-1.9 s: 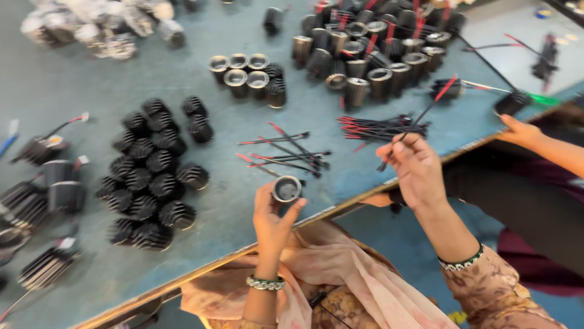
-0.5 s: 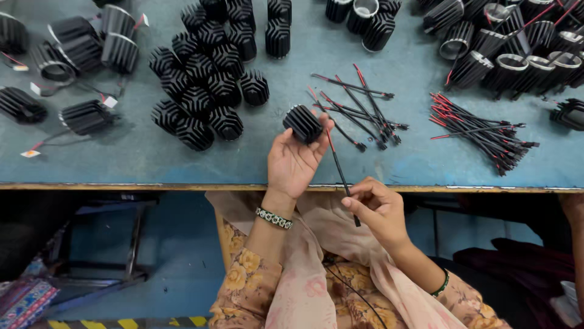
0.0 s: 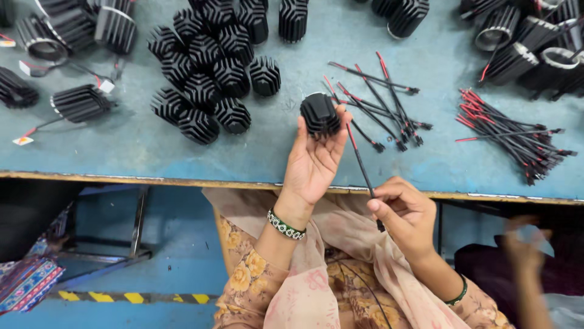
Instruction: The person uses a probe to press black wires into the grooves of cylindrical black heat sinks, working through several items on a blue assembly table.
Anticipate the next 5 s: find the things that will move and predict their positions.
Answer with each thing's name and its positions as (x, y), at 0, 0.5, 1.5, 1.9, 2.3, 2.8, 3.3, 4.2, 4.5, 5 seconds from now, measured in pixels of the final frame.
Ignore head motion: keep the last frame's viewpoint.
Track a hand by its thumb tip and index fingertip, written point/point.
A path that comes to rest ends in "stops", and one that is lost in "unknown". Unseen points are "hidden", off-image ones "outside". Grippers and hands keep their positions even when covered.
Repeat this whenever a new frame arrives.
black finned cylindrical heat sink: (320, 115) (324, 121) (342, 149) (342, 144) (337, 145) (345, 155) (342, 145) (316, 124) (320, 130) (325, 137)
black wire with red tip: (363, 172) (386, 175) (475, 154) outside outside (501, 189) outside (355, 170) (349, 173) (350, 175)
left hand: (299, 121)/(330, 109) (304, 123)/(340, 113) (334, 151)/(348, 129) (339, 155)/(339, 126) (334, 155)/(336, 127) (342, 164)/(350, 140) (334, 152)/(346, 129) (298, 125)/(326, 112) (304, 134)/(330, 113) (310, 141)/(334, 113)
right hand: (373, 203)/(375, 197) (396, 202)/(388, 200) (457, 194)/(451, 187) outside outside (511, 196)/(499, 184) outside (370, 201)/(374, 198) stops

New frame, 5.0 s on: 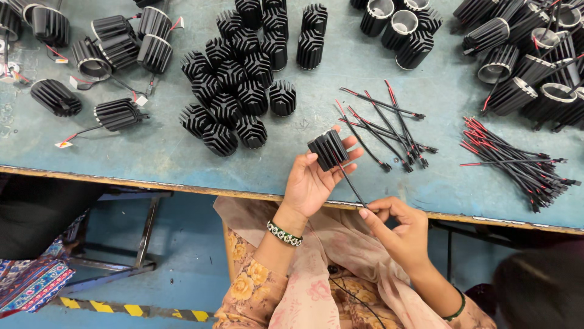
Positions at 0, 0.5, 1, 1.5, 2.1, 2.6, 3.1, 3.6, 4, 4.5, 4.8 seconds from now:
black finned cylindrical heat sink: (328, 150) (332, 154) (327, 155) (333, 160) (342, 169) (357, 177) (376, 175) (457, 87) (477, 62) stops
black finned cylindrical heat sink: (429, 24) (429, 24) (429, 24) (429, 24) (429, 24) (429, 24) (429, 24) (429, 24) (429, 24) (426, 32) (424, 36)
black wire with red tip: (351, 187) (354, 189) (353, 185) (347, 178) (335, 150) (377, 168) (407, 167) (474, 71) hidden hidden hidden
left hand: (314, 153)/(337, 128) (320, 160)/(339, 130) (325, 159)/(331, 133) (335, 169)/(337, 138) (347, 177)/(345, 145) (369, 195)/(362, 158) (378, 205)/(363, 150) (339, 170)/(340, 142) (338, 166)/(341, 140) (326, 163)/(337, 143) (329, 161)/(341, 140)
right hand: (365, 213)/(369, 210) (366, 212)/(369, 208) (359, 196)/(361, 200) (355, 190)/(355, 194) (359, 194)/(366, 183) (383, 176)/(385, 158) (400, 177)/(407, 172) (476, 66)/(482, 62) (495, 53)/(538, 28) (392, 55)/outside (406, 59)/(439, 17)

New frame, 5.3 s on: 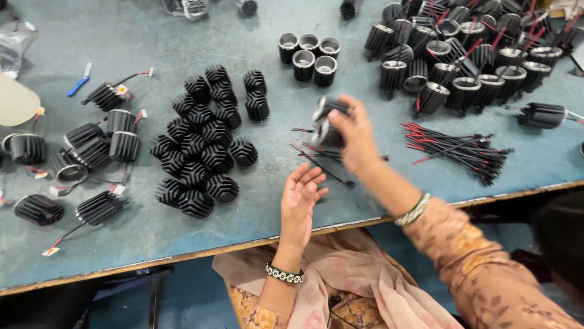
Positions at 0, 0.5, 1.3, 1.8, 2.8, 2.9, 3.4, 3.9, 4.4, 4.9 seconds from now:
black finned cylindrical heat sink: (328, 134) (293, 177) (284, 181) (281, 182) (270, 181) (269, 177) (276, 177) (276, 189) (277, 195) (282, 199)
black finned cylindrical heat sink: (330, 110) (314, 143) (305, 97) stops
black wire with red tip: (321, 168) (321, 168) (321, 168) (317, 163) (333, 163) (332, 171) (328, 204) (327, 211) (322, 218) (325, 219)
left hand: (308, 184)/(306, 167) (299, 187)/(279, 169) (299, 193)/(274, 171) (293, 191)/(273, 171) (275, 191)/(266, 164) (271, 186)/(269, 162) (257, 182)/(285, 166) (266, 203)/(284, 167) (270, 214)/(277, 173) (278, 219)/(280, 171)
right hand: (333, 114)/(339, 97) (311, 157)/(324, 131) (328, 97)/(332, 83) (328, 170)/(332, 162) (348, 179)/(346, 171) (351, 184)/(349, 177) (360, 214)/(364, 210) (360, 224)/(363, 219) (355, 228)/(358, 225) (356, 227)/(357, 224)

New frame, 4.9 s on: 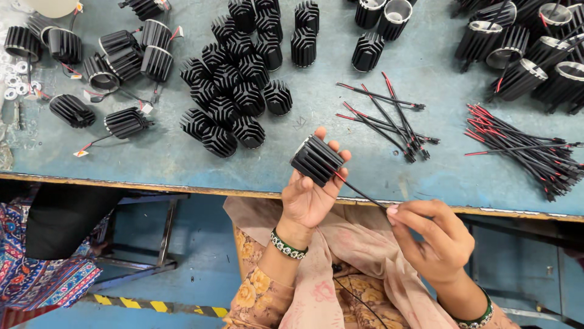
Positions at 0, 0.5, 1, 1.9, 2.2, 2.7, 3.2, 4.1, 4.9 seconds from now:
black finned cylindrical heat sink: (318, 161) (319, 161) (332, 170) (334, 177) (343, 184) (351, 190) (343, 182) (349, 194) (445, 188)
black wire with red tip: (361, 194) (364, 192) (368, 192) (361, 197) (366, 202) (367, 200) (354, 189) (346, 176) (484, 158)
left hand: (309, 181)/(322, 131) (312, 183)/(323, 130) (331, 193)/(335, 139) (346, 194)/(334, 156) (361, 201)/(346, 164) (366, 206)/(355, 170) (361, 195)/(343, 161) (368, 207)/(353, 173) (397, 222)/(379, 155)
right hand: (393, 211)/(398, 208) (390, 207)/(393, 205) (388, 207)/(394, 202) (365, 206)/(374, 199) (369, 210)/(376, 207) (363, 214)/(372, 212) (373, 212)/(380, 204) (361, 211)/(361, 197) (455, 179)/(456, 177)

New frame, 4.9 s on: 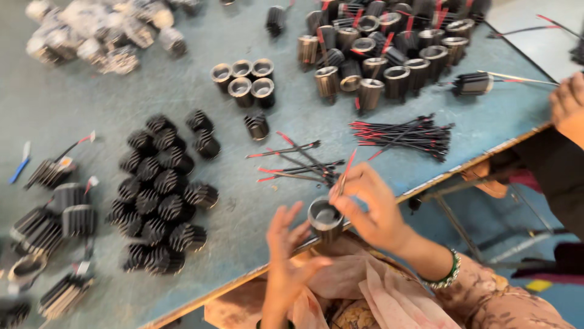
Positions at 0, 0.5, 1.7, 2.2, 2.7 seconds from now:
black finned cylindrical heat sink: (326, 218) (445, 86) (427, 86) stops
black finned cylindrical heat sink: (257, 127) (257, 127) (257, 127) (243, 129) (263, 186)
black wire with red tip: (344, 178) (473, 49) hidden hidden hidden
black wire with red tip: (399, 139) (399, 139) (399, 139) (428, 109) (333, 147)
left hand: (326, 255)/(283, 209) (271, 222)/(263, 210) (254, 158)/(232, 139) (257, 137)/(233, 117) (269, 202)/(245, 181)
right hand: (337, 203)/(337, 200) (462, 66)/(468, 70) (423, 116)/(421, 113) (428, 104)/(426, 101) (360, 170)/(356, 163)

